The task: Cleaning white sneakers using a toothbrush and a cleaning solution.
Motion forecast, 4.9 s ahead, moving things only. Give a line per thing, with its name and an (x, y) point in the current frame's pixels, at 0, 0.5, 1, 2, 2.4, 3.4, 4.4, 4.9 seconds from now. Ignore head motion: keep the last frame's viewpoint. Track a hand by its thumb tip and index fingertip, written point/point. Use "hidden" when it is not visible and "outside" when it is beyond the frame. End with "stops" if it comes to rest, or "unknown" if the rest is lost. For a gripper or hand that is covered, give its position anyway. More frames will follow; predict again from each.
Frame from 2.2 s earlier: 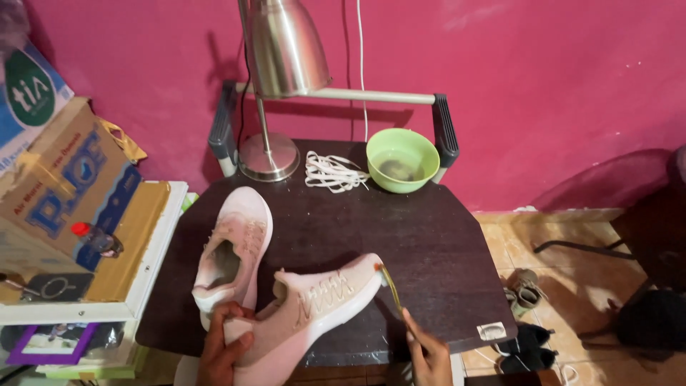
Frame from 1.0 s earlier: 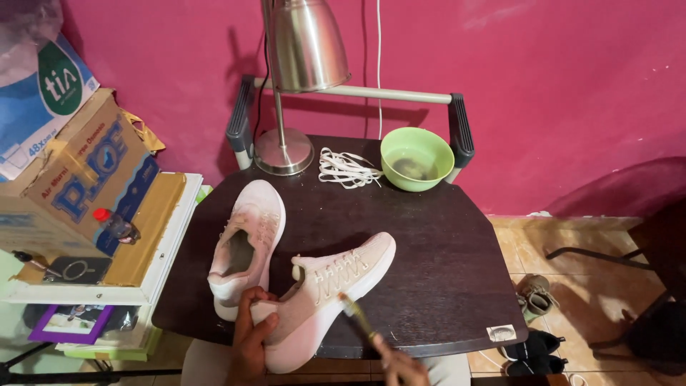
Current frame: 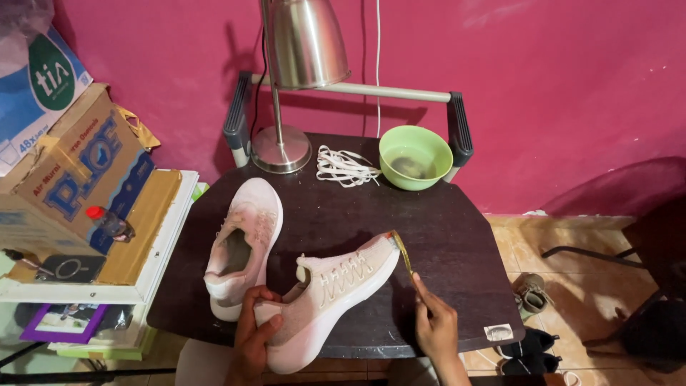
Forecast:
pinkish-white sneaker: (322, 298) (323, 298) (332, 291) (362, 256) (362, 256) (336, 292) (310, 317) (317, 313)
yellow toothbrush: (407, 263) (412, 257) (382, 308) (364, 326) (392, 307) (385, 309) (419, 284) (385, 280)
left hand: (278, 318)/(272, 299) (276, 317)/(270, 297) (287, 314)/(279, 296) (322, 277)/(316, 264) (323, 276)/(317, 263) (296, 315)/(288, 290) (264, 357)/(257, 340) (275, 364)/(268, 348)
right hand: (421, 300)/(417, 276) (426, 289)/(420, 268) (392, 341)/(384, 345) (387, 362)/(379, 341) (404, 346)/(405, 322) (412, 341)/(402, 320) (422, 322)/(427, 296) (399, 329)/(393, 292)

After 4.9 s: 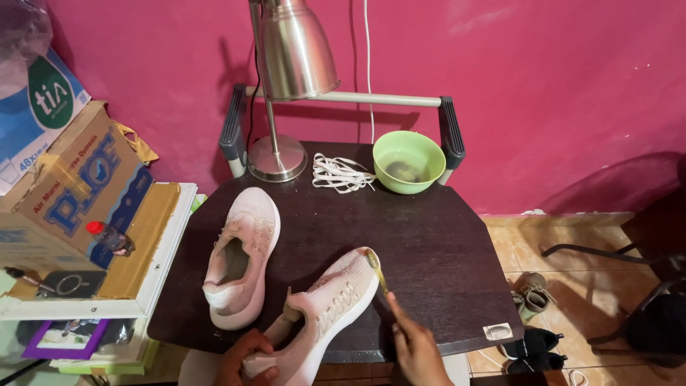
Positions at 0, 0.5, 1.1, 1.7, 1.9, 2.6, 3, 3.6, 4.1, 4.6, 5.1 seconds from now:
pinkish-white sneaker: (316, 317) (330, 308) (360, 250) (349, 226) (355, 236) (339, 253) (339, 254) (349, 271) (352, 258) (349, 244) (346, 243)
yellow toothbrush: (383, 282) (442, 281) (461, 293) (470, 303) (456, 304) (413, 296) (395, 318) (421, 290) (408, 260) (362, 257) (391, 230)
left hand: (276, 370)/(268, 355) (305, 366)/(304, 353) (341, 249)/(360, 231) (399, 265)/(411, 240) (396, 278)/(411, 252) (373, 294)/(379, 271) (366, 296)/(375, 271) (380, 300)/(372, 270) (369, 271)/(360, 233) (349, 256)/(333, 197) (348, 259)/(332, 202)
right hand: (398, 331)/(391, 294) (442, 317)/(447, 292) (461, 330)/(463, 308) (473, 341)/(471, 321) (461, 343)/(464, 315) (419, 337)/(425, 317) (405, 348)/(409, 331) (426, 331)/(434, 311) (410, 300)/(416, 280) (374, 287)/(372, 269) (393, 270)/(399, 250)

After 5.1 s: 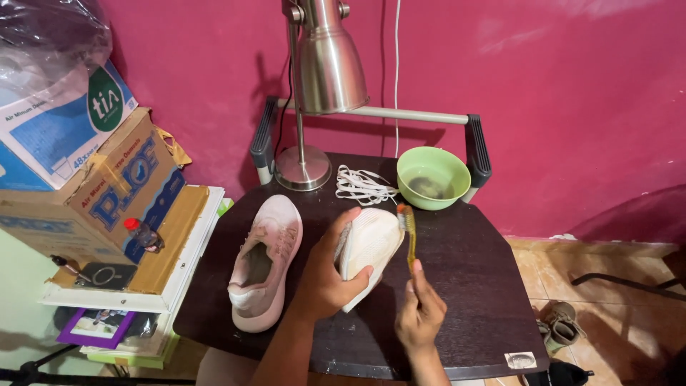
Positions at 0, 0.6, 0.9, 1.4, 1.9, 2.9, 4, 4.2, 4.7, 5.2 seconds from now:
yellow toothbrush: (412, 244) (386, 270) (383, 269) (369, 285) (367, 286) (370, 280) (373, 279) (383, 276) (386, 269) (447, 235)
left hand: (369, 270)/(356, 212) (367, 273)/(353, 217) (365, 275)/(351, 219) (363, 279)/(352, 222) (360, 279)/(348, 222) (359, 277)/(344, 214) (355, 278)/(338, 216) (357, 280)/(340, 217) (364, 280)/(345, 218) (372, 278)/(367, 225)
right hand: (412, 285)/(419, 265) (396, 303)/(396, 286) (392, 305)/(393, 287) (383, 314)/(381, 299) (378, 313)/(375, 301) (381, 312)/(378, 327) (381, 312)/(382, 298) (389, 315)/(381, 322) (403, 308)/(394, 313) (450, 283)/(458, 260)

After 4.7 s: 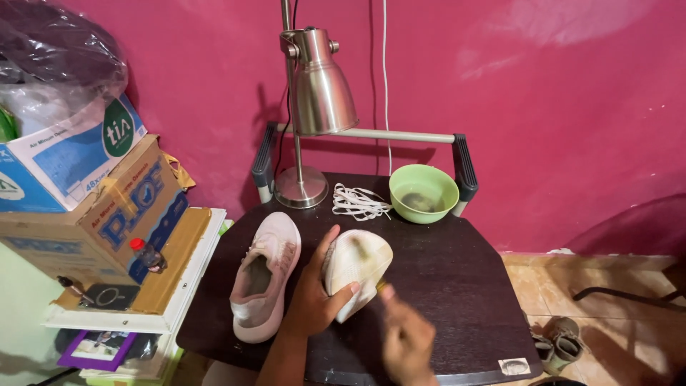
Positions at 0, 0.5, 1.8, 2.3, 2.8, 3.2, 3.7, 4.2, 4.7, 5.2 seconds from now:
pinkish-white sneaker: (357, 272) (359, 266) (360, 277) (349, 282) (335, 291) (326, 296) (328, 292) (347, 295) (338, 296) (338, 315)
yellow toothbrush: (376, 277) (433, 244) (416, 312) (401, 319) (372, 352) (373, 321) (370, 342) (375, 338) (440, 215) (438, 203)
left hand: (354, 285)/(336, 228) (362, 283)/(356, 234) (358, 319)/(358, 299) (352, 324)/(343, 308) (323, 347)/(321, 331) (299, 356)/(304, 337) (312, 349)/(311, 331) (341, 315)/(314, 274) (327, 298)/(301, 261) (297, 328)/(308, 312)
right hand: (392, 313)/(385, 318) (437, 290)/(443, 268) (433, 357)/(432, 332) (414, 365)/(411, 340) (390, 376)/(387, 370) (387, 365)/(383, 344) (384, 384)/(379, 360) (394, 356)/(391, 347) (448, 245)/(443, 223) (449, 204)/(446, 201)

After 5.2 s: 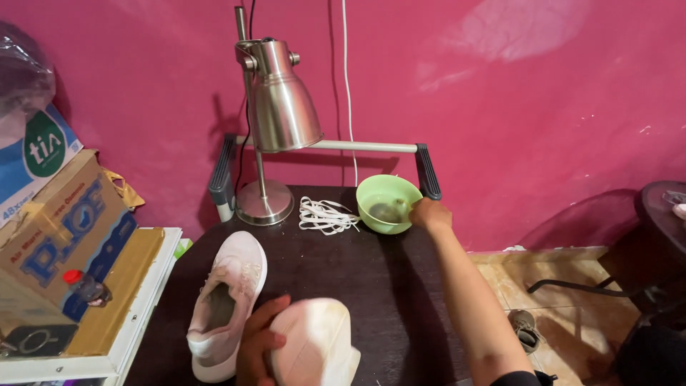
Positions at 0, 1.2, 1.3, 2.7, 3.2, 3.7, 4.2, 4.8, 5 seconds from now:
pinkish-white sneaker: (315, 345) (324, 323) (324, 323) (332, 323) (333, 326) (331, 329) (333, 330) (335, 319) (337, 316)
yellow toothbrush: (407, 210) (411, 210) (421, 205) (355, 306) (345, 321) (346, 326) (352, 322) (351, 306) (362, 291)
left hand: (271, 366)/(283, 344) (282, 293)/(312, 265) (281, 290)/(311, 263) (296, 279)/(320, 251) (296, 283)/(320, 254) (295, 289)/(318, 261) (293, 293)/(316, 268) (302, 265)/(331, 247) (307, 259)/(336, 244)
right hand: (418, 211)/(414, 208) (423, 238)/(417, 218) (428, 241)/(424, 217) (370, 352)/(369, 328) (358, 368)/(359, 348) (362, 369)/(361, 348) (370, 358)/(373, 339) (375, 341)/(363, 327) (400, 322)/(377, 309)

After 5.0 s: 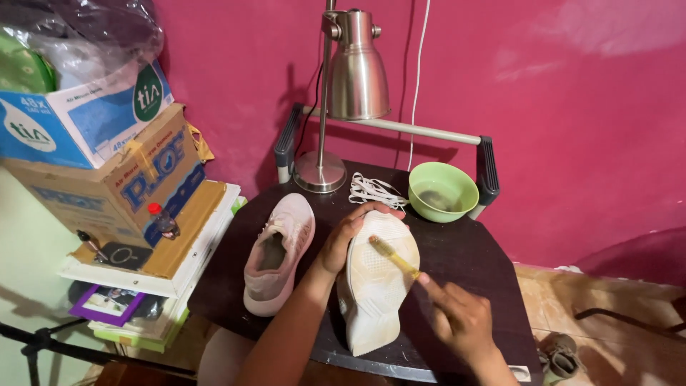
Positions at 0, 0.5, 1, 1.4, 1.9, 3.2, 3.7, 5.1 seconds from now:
yellow toothbrush: (404, 265) (403, 276) (400, 290) (415, 266) (413, 273) (443, 264) (420, 289) (432, 281)
left hand: (361, 222)/(388, 214) (367, 220)/(396, 217) (373, 219)/(402, 218) (372, 218)/(401, 215) (370, 219)/(400, 216) (361, 221)/(392, 215) (355, 223)/(389, 215) (353, 220)/(384, 215)
right hand: (437, 302)/(417, 283) (451, 297)/(425, 281) (452, 303)/(426, 288) (460, 299)/(434, 282) (462, 296)/(440, 282) (467, 297)/(456, 283) (468, 305)/(451, 293) (469, 305)/(451, 289)

